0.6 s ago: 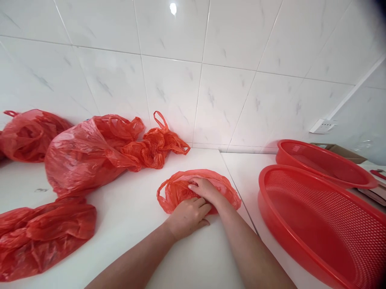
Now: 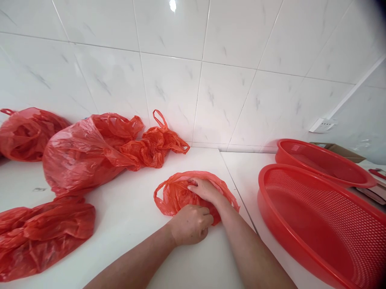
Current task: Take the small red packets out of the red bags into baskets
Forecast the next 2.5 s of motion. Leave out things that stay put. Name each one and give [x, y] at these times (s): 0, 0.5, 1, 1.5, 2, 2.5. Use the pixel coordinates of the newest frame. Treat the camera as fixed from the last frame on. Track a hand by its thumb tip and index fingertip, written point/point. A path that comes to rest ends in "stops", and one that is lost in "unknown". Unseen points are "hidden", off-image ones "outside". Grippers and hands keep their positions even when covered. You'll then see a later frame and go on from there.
left hand: [205, 222]/[204, 229] [194, 201]/[192, 195] [193, 200]/[188, 200] [177, 183]/[175, 179] [171, 177]/[171, 182] [170, 178]/[169, 183]

